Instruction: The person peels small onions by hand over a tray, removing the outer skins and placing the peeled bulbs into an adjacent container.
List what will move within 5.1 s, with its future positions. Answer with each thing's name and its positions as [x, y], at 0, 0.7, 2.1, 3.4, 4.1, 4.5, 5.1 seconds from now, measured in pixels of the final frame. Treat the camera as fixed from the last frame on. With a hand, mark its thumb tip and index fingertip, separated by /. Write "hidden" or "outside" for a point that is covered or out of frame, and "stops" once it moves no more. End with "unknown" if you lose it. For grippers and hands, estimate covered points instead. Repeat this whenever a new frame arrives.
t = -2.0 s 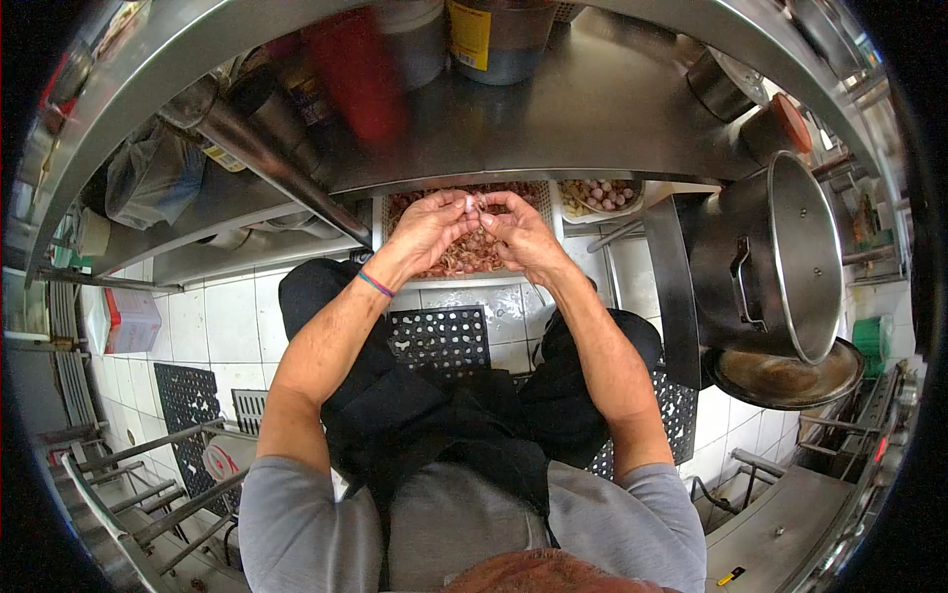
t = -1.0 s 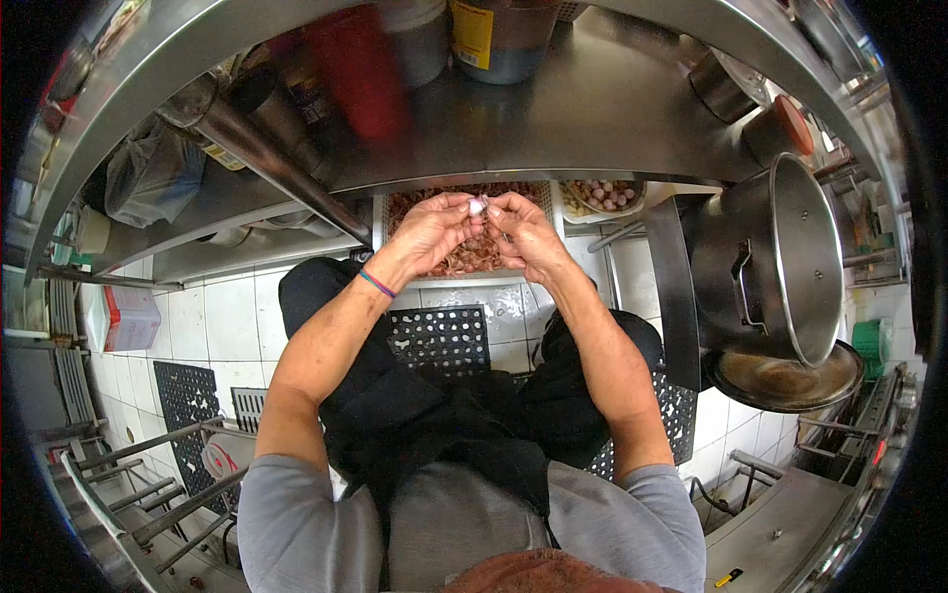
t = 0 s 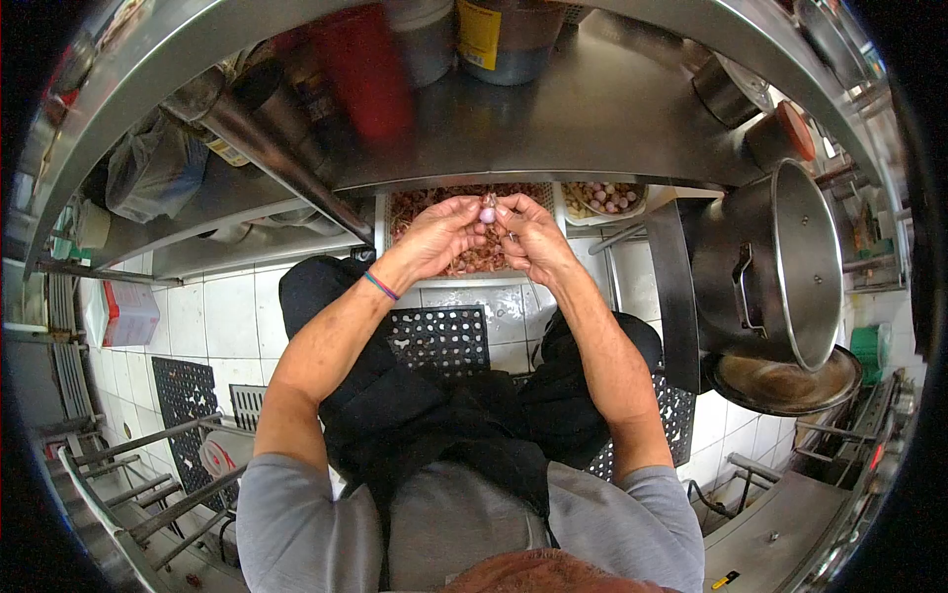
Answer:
small pale purple onion: [487, 213] [479, 209] [450, 206] hidden hidden hidden hidden
left hand: [473, 205]/[485, 203] [476, 210]/[484, 200] [446, 201]/[455, 193] [471, 241]/[473, 228] [541, 200]/[539, 194] [485, 249]/[488, 245] [483, 236]/[488, 231]
right hand: [502, 207]/[497, 210] [507, 203]/[503, 206] [515, 215]/[520, 197] [583, 271]/[582, 266] [581, 278]/[582, 264] [578, 247]/[575, 239] [567, 240]/[563, 233]

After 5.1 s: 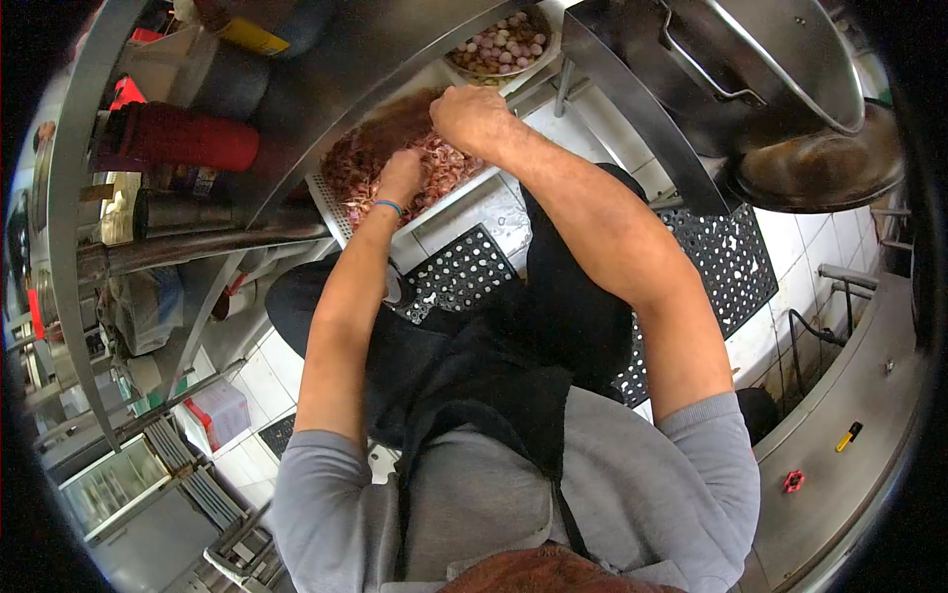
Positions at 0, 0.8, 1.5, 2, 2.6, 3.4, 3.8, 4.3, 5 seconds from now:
small pale purple onion: hidden hidden hidden [357, 149] [367, 150] [337, 157] [343, 154] [350, 151] [357, 155]
small paring knife: hidden [416, 145] [383, 149] [359, 143] [372, 151] [348, 155] [351, 153] [357, 149] [348, 148]
left hand: [417, 167]/[421, 160] [436, 172]/[428, 176] [396, 176]/[398, 174] [356, 161]/[362, 144] [359, 154]/[370, 138] [331, 157]/[340, 152] [337, 154]/[346, 145] [337, 151]/[353, 142] [348, 150]/[360, 145]
right hand: [455, 126]/[453, 122] [432, 139]/[437, 133] [402, 156]/[383, 144] [363, 138]/[372, 136] [364, 159]/[366, 145] [352, 159]/[343, 150] [355, 156]/[350, 152] [359, 155]/[352, 146] [355, 148]/[356, 147]

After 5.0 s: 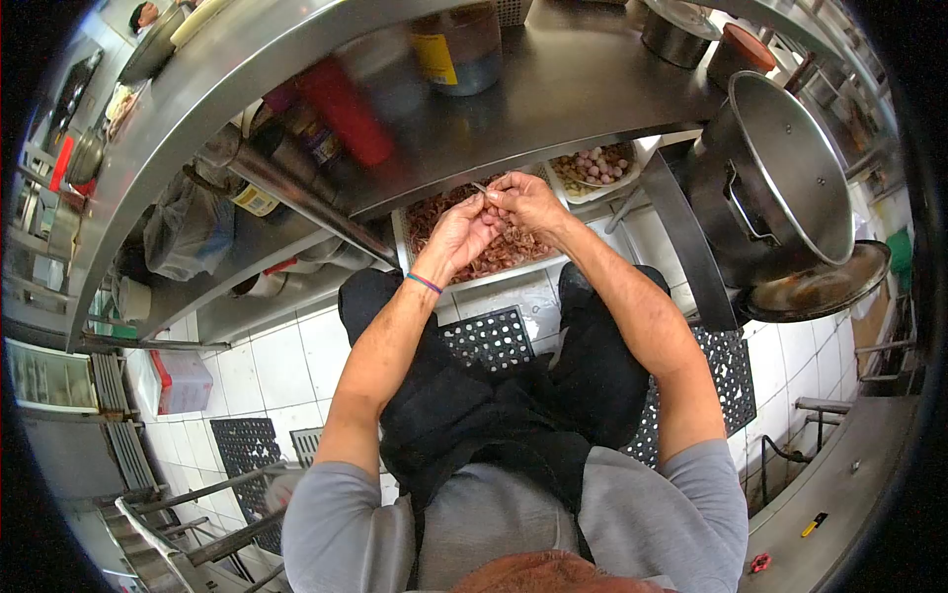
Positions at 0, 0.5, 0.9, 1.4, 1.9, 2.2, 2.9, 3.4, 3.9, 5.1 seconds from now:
small paring knife: [484, 191] [486, 197] [492, 186] [482, 214] [482, 201] [491, 194] [486, 206] [481, 202] [484, 202] [492, 203]
left hand: [480, 192]/[493, 193] [473, 192]/[487, 197] [472, 196]/[479, 205] [462, 198]/[471, 198] [467, 199]/[474, 198] [467, 199]/[473, 200] [473, 202]/[482, 199] [469, 199]/[478, 197] stops
right hand: [491, 193]/[490, 193] [489, 198]/[490, 205] [498, 190]/[499, 196] [486, 217]/[490, 202] [489, 205]/[481, 194] [494, 199]/[492, 194] [485, 209]/[485, 202] [484, 207]/[477, 201] [483, 207]/[481, 203] [495, 202]/[497, 204]

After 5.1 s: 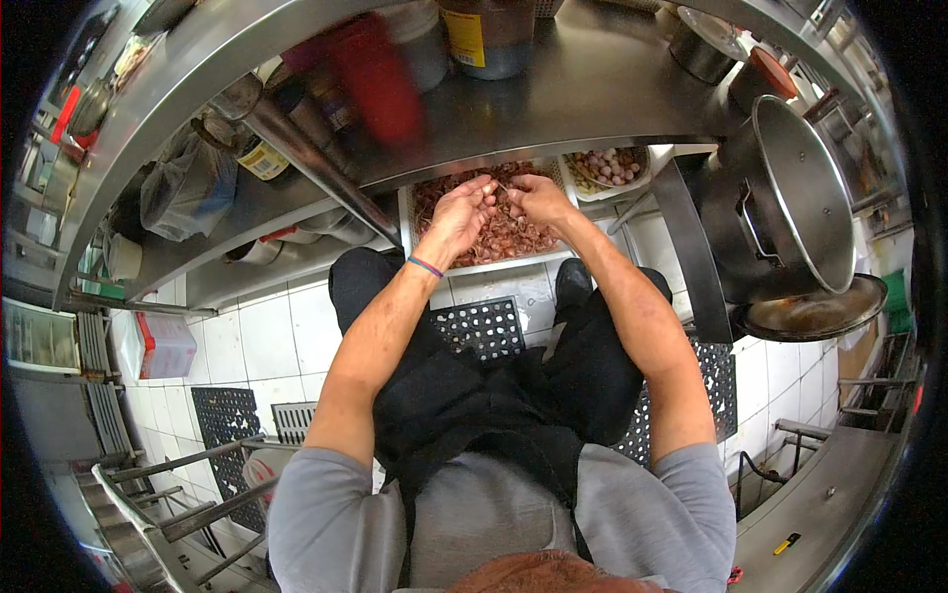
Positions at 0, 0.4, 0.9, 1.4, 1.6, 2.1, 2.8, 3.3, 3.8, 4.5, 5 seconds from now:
right hand: [510, 189]/[511, 191] [504, 188]/[499, 179] [500, 190]/[496, 176] [500, 191]/[496, 183] [502, 190]/[497, 184] [511, 181]/[507, 174] [499, 197]/[494, 182] stops

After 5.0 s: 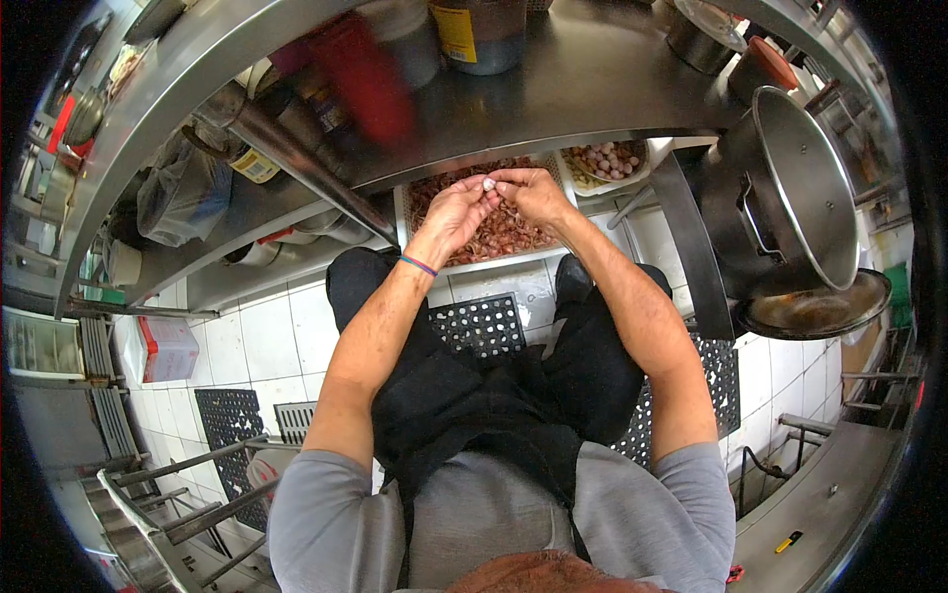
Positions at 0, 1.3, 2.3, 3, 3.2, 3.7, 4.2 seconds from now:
right hand: [497, 183]/[491, 178] [494, 195]/[490, 176] [503, 181]/[494, 181] [499, 177]/[494, 175] [487, 190]/[484, 176] [492, 181]/[488, 178] [504, 184]/[511, 176]

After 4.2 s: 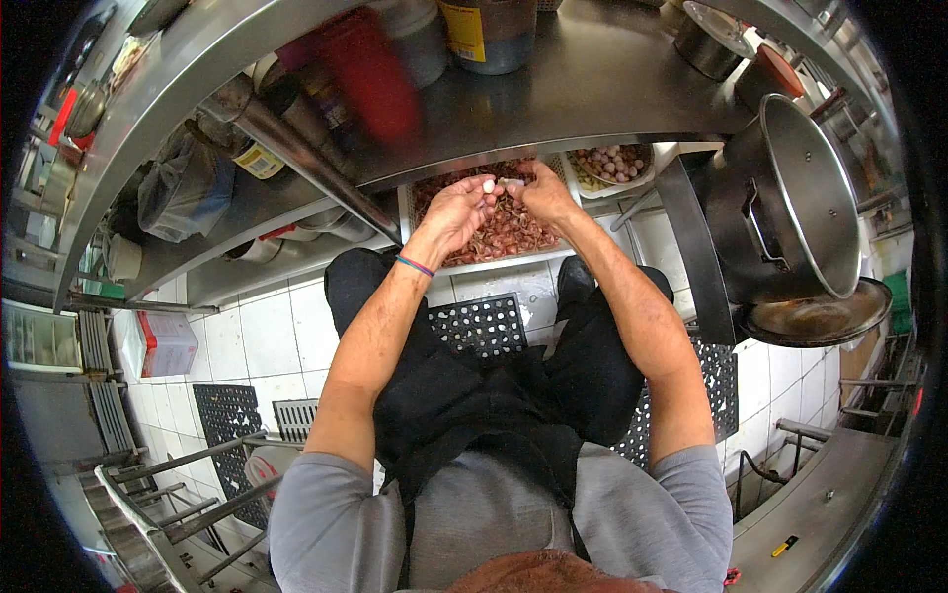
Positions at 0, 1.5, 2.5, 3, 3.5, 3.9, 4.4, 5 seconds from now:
small paring knife: [511, 182] hidden hidden hidden hidden hidden hidden [491, 181]
left hand: [483, 184]/[492, 178] [538, 175]/[538, 178] [465, 237]/[466, 228] [506, 249]/[512, 247] [509, 243]/[507, 238] [490, 202]/[481, 204] [492, 194]/[489, 196] [461, 185]/[469, 188]
right hand: [511, 185]/[517, 177] [591, 248]/[594, 232] [579, 206]/[575, 202] [566, 203]/[563, 201] [562, 206]/[561, 203] [546, 197]/[541, 183] [528, 163]/[533, 171] [496, 188]/[498, 185]

